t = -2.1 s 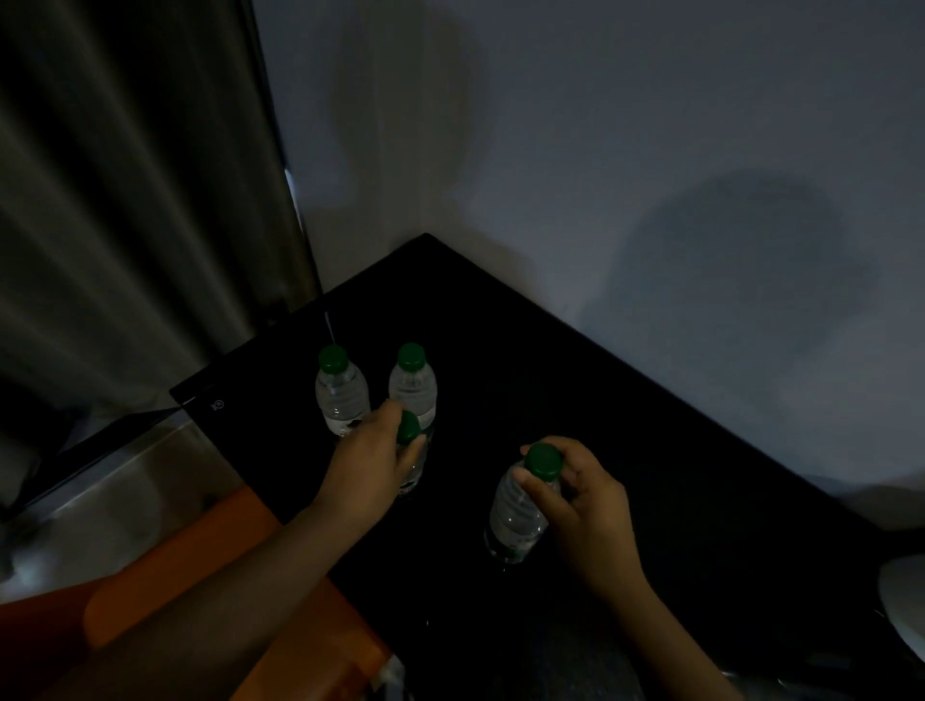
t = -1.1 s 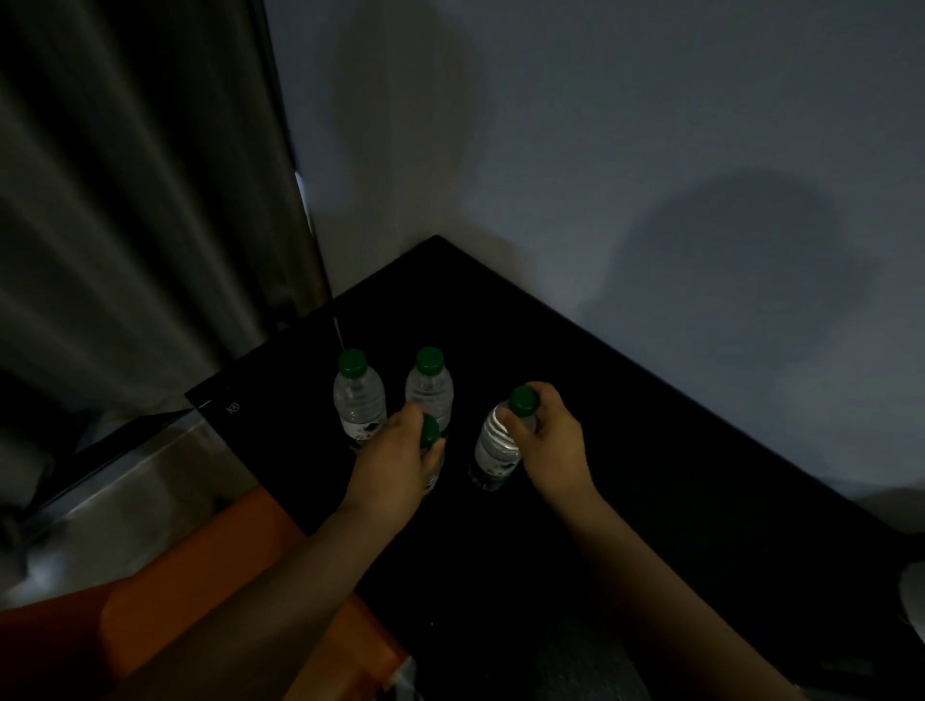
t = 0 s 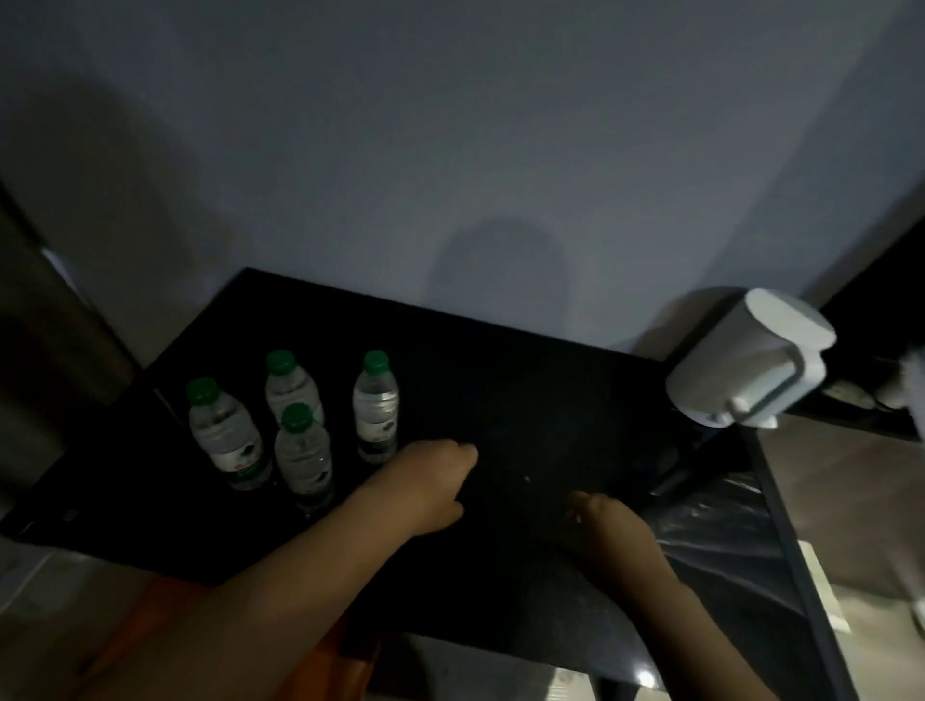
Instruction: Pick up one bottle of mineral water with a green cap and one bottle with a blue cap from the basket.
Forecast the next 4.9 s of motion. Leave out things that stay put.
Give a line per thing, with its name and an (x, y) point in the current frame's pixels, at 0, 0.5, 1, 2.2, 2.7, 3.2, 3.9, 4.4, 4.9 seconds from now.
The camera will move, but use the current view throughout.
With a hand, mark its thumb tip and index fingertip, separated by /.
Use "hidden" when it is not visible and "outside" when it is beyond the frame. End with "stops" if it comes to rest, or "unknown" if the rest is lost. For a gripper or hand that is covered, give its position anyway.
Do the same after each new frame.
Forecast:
left hand: (463, 496)/(468, 464) (740, 655)/(730, 622) outside outside outside outside outside outside outside
right hand: (552, 522)/(564, 517) outside/(849, 659) outside outside outside outside outside outside outside

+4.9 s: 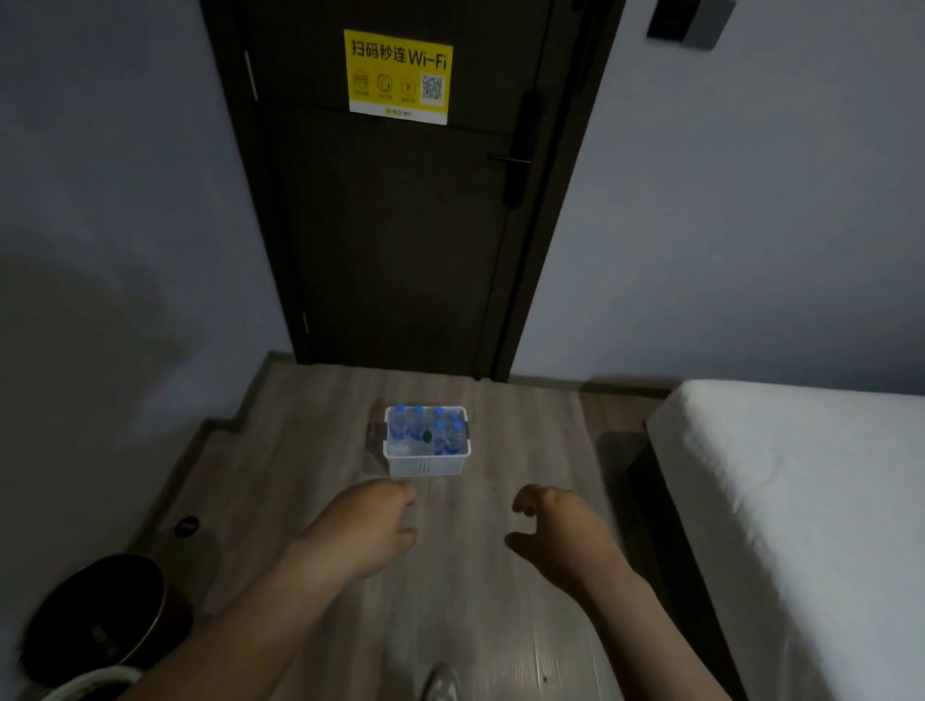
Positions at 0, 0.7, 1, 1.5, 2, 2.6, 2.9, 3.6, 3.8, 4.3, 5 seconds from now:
green-capped water bottle: (428, 444) (428, 444) (428, 444) (428, 444) (428, 444) (428, 444) (426, 443) (424, 440) (423, 436) (423, 385) (423, 242)
blue-capped water bottle: (455, 439) (455, 439) (455, 439) (455, 439) (455, 439) (455, 439) (456, 436) (455, 434) (455, 426) (461, 381) (472, 233)
left hand: (418, 526)/(414, 505) (432, 364)/(428, 356) (422, 350)/(416, 350) (425, 367)/(421, 363) (428, 410)/(424, 408) (431, 440)/(427, 431) (432, 442)/(429, 434) (430, 441)/(429, 433) (429, 435)/(427, 428) (430, 382)/(425, 373) (430, 214)/(421, 215)
right hand: (501, 535)/(507, 501) (486, 380)/(490, 367) (471, 355)/(477, 345) (469, 364)/(472, 356) (461, 407)/(464, 398) (454, 433)/(458, 422) (453, 433)/(457, 423) (454, 428)/(456, 421) (455, 418)/(455, 411) (463, 371)/(465, 362) (477, 206)/(482, 198)

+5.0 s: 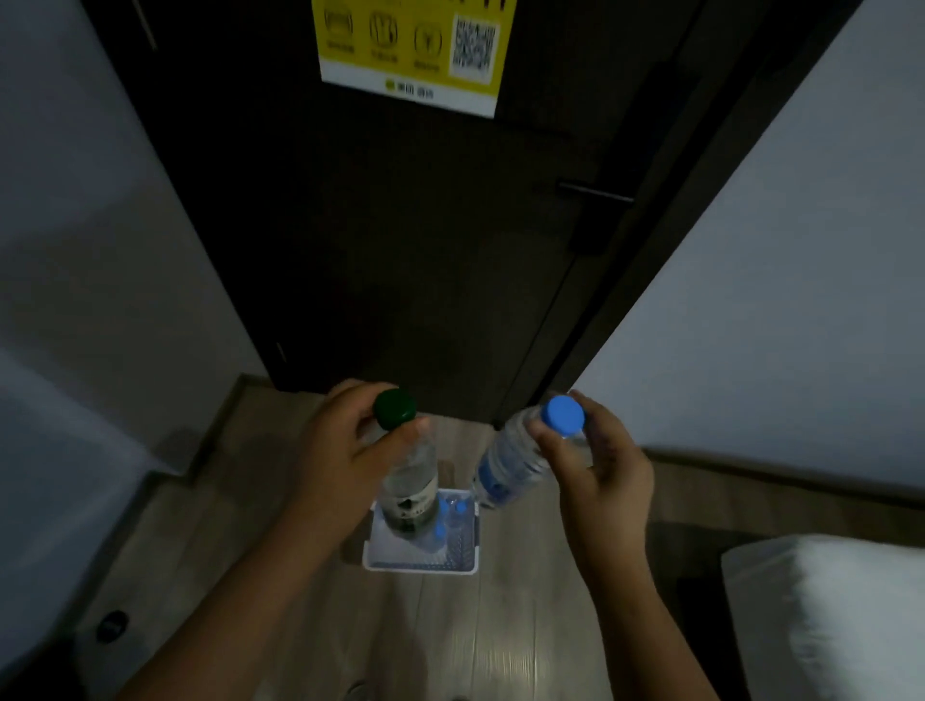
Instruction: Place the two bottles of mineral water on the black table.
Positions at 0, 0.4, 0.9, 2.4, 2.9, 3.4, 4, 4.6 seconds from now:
green-capped water bottle: (408, 477) (300, 472) outside hidden hidden hidden hidden hidden
blue-capped water bottle: (520, 455) (533, 443) (410, 454) hidden hidden hidden hidden hidden
left hand: (428, 421)/(410, 408) (356, 274)/(364, 296) (52, 137)/(165, 230) unknown
right hand: (541, 430)/(555, 397) (606, 344)/(592, 298) (514, 88)/(466, 101) unknown

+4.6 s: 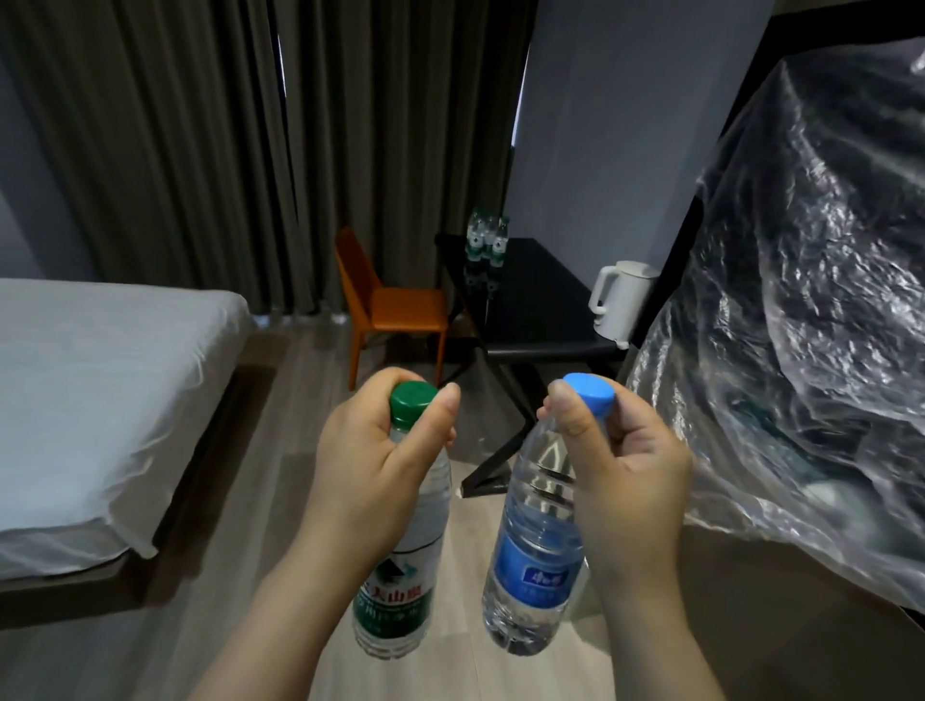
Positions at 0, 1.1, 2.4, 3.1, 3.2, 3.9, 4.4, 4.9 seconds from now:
green-capped water bottle: (403, 532) (393, 248) (418, 204) (455, 217) (460, 220) (480, 241) (487, 245) (487, 248)
blue-capped water bottle: (545, 523) (439, 226) (448, 193) (473, 205) (478, 206) (497, 233) stops
left hand: (448, 386)/(444, 421) (405, 170)/(405, 192) (428, 158)/(427, 171) (465, 183)/(463, 189) (471, 186)/(469, 194) (489, 215)/(489, 217) (494, 220)/(494, 223) (493, 223)/(492, 225)
right hand: (561, 390)/(553, 392) (437, 167)/(438, 172) (448, 162)/(449, 162) (474, 183)/(478, 184) (480, 185)/(484, 186) (497, 219)/(501, 216) (496, 218)/(504, 218) (498, 221)/(503, 224)

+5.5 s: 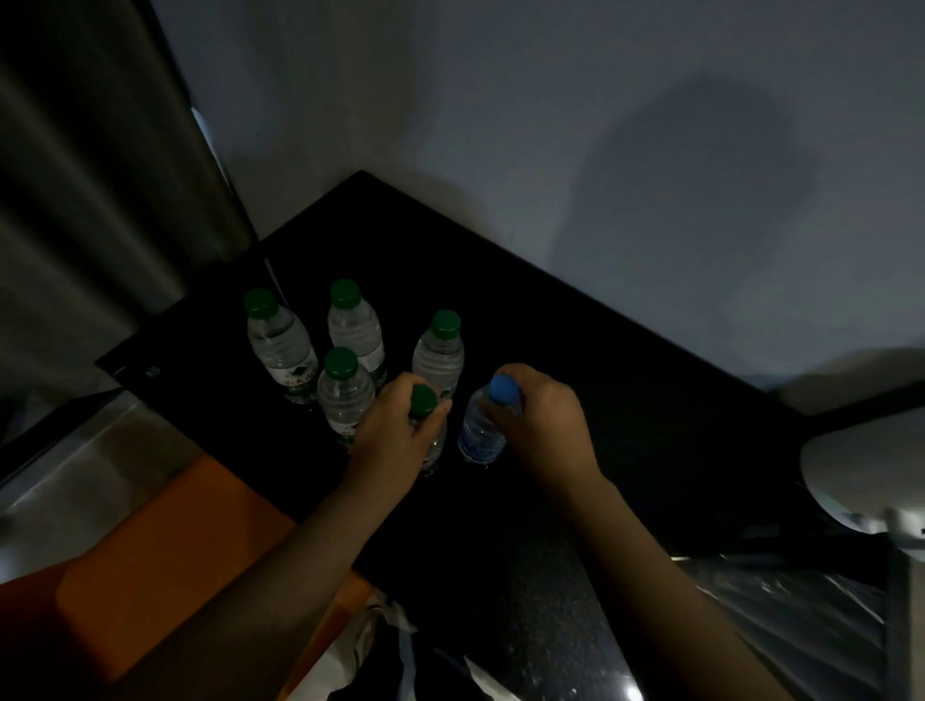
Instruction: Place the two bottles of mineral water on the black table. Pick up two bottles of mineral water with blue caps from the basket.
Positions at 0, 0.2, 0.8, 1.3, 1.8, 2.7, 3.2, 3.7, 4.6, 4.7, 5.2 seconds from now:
left hand: (445, 396)/(432, 397) (445, 397)/(430, 397) (453, 415)/(439, 390) (580, 581)/(591, 526) outside unknown
right hand: (487, 405)/(492, 384) (495, 409)/(512, 362) (543, 542)/(559, 508) (626, 645)/(647, 618) outside unknown

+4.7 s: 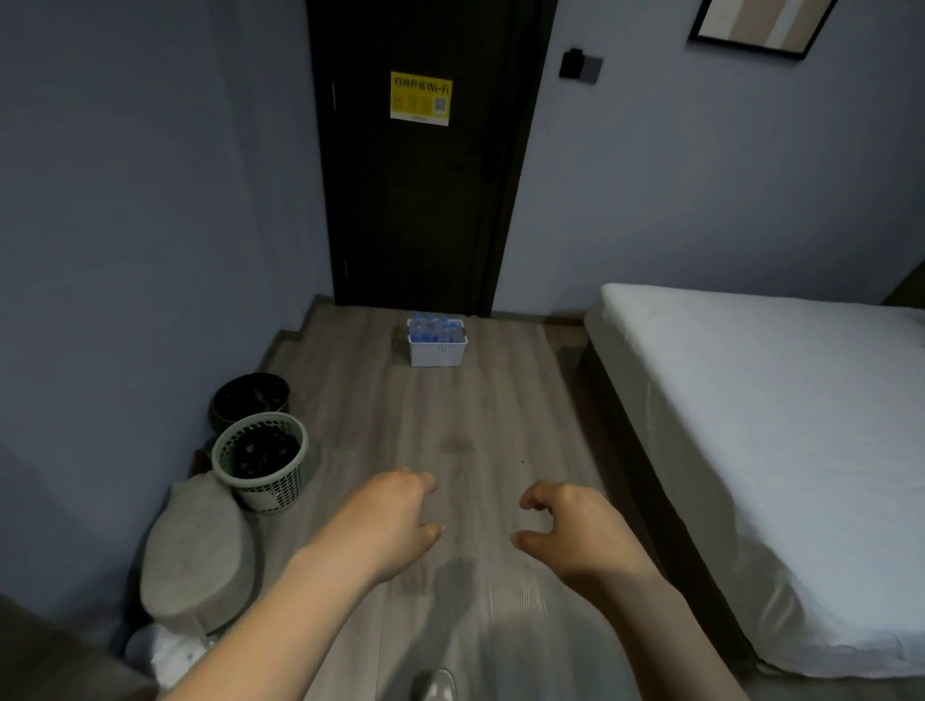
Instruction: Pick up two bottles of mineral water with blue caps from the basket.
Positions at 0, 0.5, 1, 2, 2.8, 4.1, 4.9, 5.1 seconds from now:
left hand: (446, 515)/(437, 483) (460, 338)/(452, 332) (445, 268)/(440, 266) (459, 217)/(457, 216) (433, 211)/(431, 213) (425, 308)/(421, 305) (421, 319)/(418, 316) (421, 318)/(419, 314)
right hand: (511, 530)/(517, 491) (498, 346)/(501, 330) (475, 280)/(479, 272) (484, 226)/(486, 223) (458, 217)/(460, 217) (446, 304)/(448, 303) (442, 321)/(441, 317) (442, 321)/(441, 318)

